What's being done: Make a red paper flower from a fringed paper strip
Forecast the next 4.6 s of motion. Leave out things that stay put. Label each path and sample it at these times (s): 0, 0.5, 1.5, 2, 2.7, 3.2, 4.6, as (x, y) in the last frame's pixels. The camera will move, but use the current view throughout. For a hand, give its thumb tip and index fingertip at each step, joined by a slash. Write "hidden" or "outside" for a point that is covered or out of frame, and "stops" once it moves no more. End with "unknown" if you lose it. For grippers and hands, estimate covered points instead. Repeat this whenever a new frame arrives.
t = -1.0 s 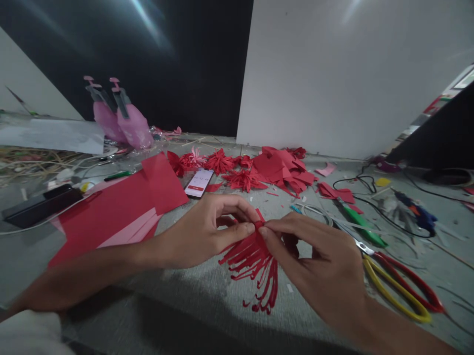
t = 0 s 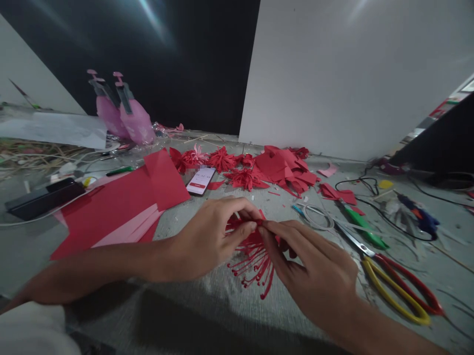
red fringed paper strip: (255, 249) (256, 239) (258, 242) (257, 245) (259, 242) (258, 247) (261, 251)
left hand: (256, 223)/(263, 223) (253, 218)/(256, 222) (260, 218)/(264, 217) (266, 226)/(266, 221) (263, 221)/(269, 219) (260, 220)/(269, 219) (266, 231)/(270, 226)
right hand: (269, 236)/(258, 228) (266, 225)/(259, 225) (270, 224)/(261, 223) (269, 226)/(261, 226) (274, 224)/(269, 213) (272, 225)/(267, 225) (274, 227)/(269, 232)

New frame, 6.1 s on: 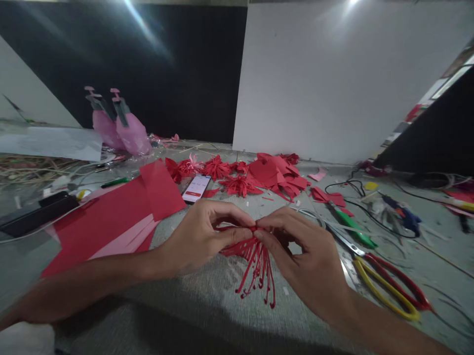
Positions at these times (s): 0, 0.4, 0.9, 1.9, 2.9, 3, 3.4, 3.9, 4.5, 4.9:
left hand: (256, 233)/(258, 229) (252, 229)/(258, 228) (254, 228)/(258, 232) (264, 244)/(261, 235) (253, 229)/(257, 235) (254, 228)/(258, 230) (258, 239)/(259, 229) (249, 231)/(256, 226) (258, 235)/(263, 230) (261, 233)/(267, 230)
right hand: (259, 230)/(255, 232) (262, 231)/(257, 229) (261, 231)/(257, 231) (264, 235)/(259, 236) (264, 234)/(257, 233) (265, 233)/(258, 233) (263, 236)/(257, 234) (266, 235)/(258, 232) (267, 236)/(264, 233) (267, 239)/(266, 240)

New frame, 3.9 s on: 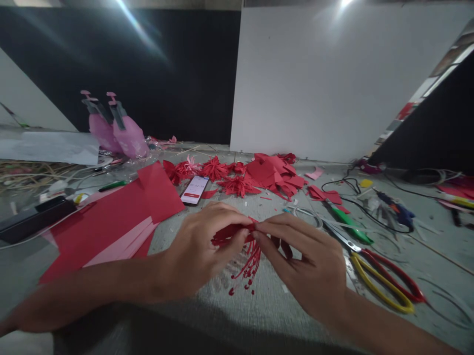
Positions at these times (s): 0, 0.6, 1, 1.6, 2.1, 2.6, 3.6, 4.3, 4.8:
red fringed paper strip: (248, 245) (248, 248) (251, 249) (251, 247) (248, 255) (249, 255) (246, 250) stops
left hand: (246, 230)/(253, 225) (254, 233)/(259, 228) (257, 232)/(263, 228) (256, 229)/(258, 229) (258, 235)/(261, 230) (254, 232)/(260, 230) (252, 231)/(256, 231) stops
right hand: (262, 233)/(254, 230) (263, 234)/(260, 231) (263, 237)/(262, 238) (265, 234)/(260, 233) (261, 236)/(264, 233) (264, 235)/(261, 237) (264, 234)/(258, 234) (266, 233)/(261, 233) (262, 231)/(262, 220)

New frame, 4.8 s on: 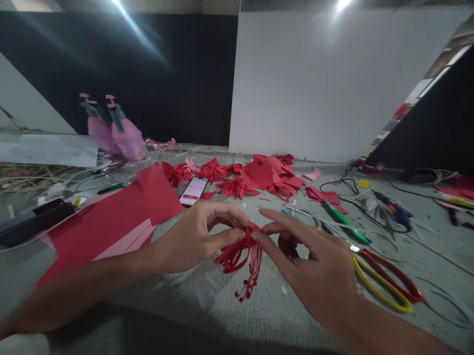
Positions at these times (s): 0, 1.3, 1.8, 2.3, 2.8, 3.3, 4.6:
red fringed paper strip: (243, 250) (243, 243) (238, 235) (246, 247) (248, 246) (248, 247) (251, 253)
left hand: (247, 232)/(253, 229) (247, 229)/(251, 225) (237, 216)/(240, 211) (249, 231)/(253, 231) (254, 231)/(256, 230) (251, 231)/(258, 229) (256, 237)/(258, 230)
right hand: (261, 232)/(260, 221) (260, 234)/(252, 229) (277, 217)/(264, 212) (262, 233)/(257, 237) (262, 235)/(256, 235) (263, 236)/(260, 230) (263, 234)/(263, 225)

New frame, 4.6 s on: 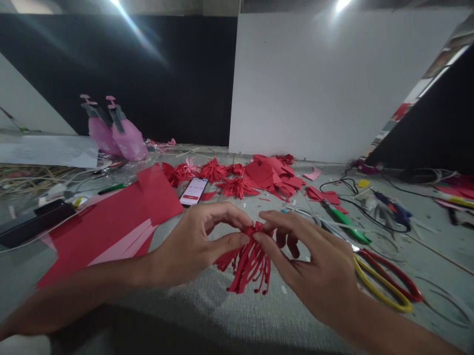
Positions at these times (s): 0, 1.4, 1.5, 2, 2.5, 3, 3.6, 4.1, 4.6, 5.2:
left hand: (254, 237)/(257, 229) (250, 235)/(255, 228) (252, 235)/(257, 229) (255, 237)/(256, 231) (253, 235)/(256, 229) (247, 232)/(256, 228) (250, 228)/(256, 224) (252, 236)/(255, 231) (252, 231)/(254, 225) (248, 228)/(254, 222)
right hand: (262, 234)/(262, 225) (262, 238)/(256, 234) (264, 238)/(257, 235) (262, 237)/(258, 225) (263, 236)/(257, 230) (260, 235)/(256, 228) (263, 233)/(261, 215) stops

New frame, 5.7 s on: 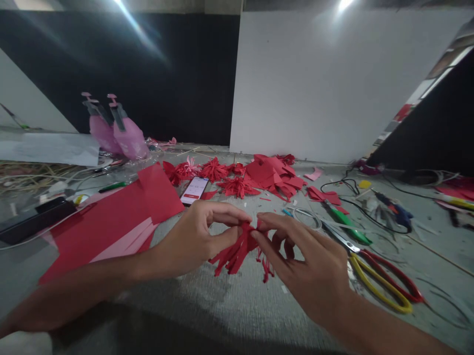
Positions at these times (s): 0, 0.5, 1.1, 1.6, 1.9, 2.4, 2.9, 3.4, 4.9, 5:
left hand: (243, 231)/(257, 223) (249, 231)/(256, 226) (251, 235)/(255, 234) (254, 239)/(257, 234) (255, 239)/(256, 223) (257, 242)/(256, 231) (242, 230)/(254, 224) (248, 230)/(258, 227) (243, 222)/(246, 216) (241, 221)/(245, 217)
right hand: (261, 233)/(258, 220) (261, 233)/(261, 223) (263, 234)/(263, 225) (262, 233)/(263, 224) (263, 232)/(264, 223) (261, 234)/(263, 216) (262, 230)/(259, 219) (263, 234)/(255, 235) (263, 228)/(260, 217) (266, 226)/(262, 217)

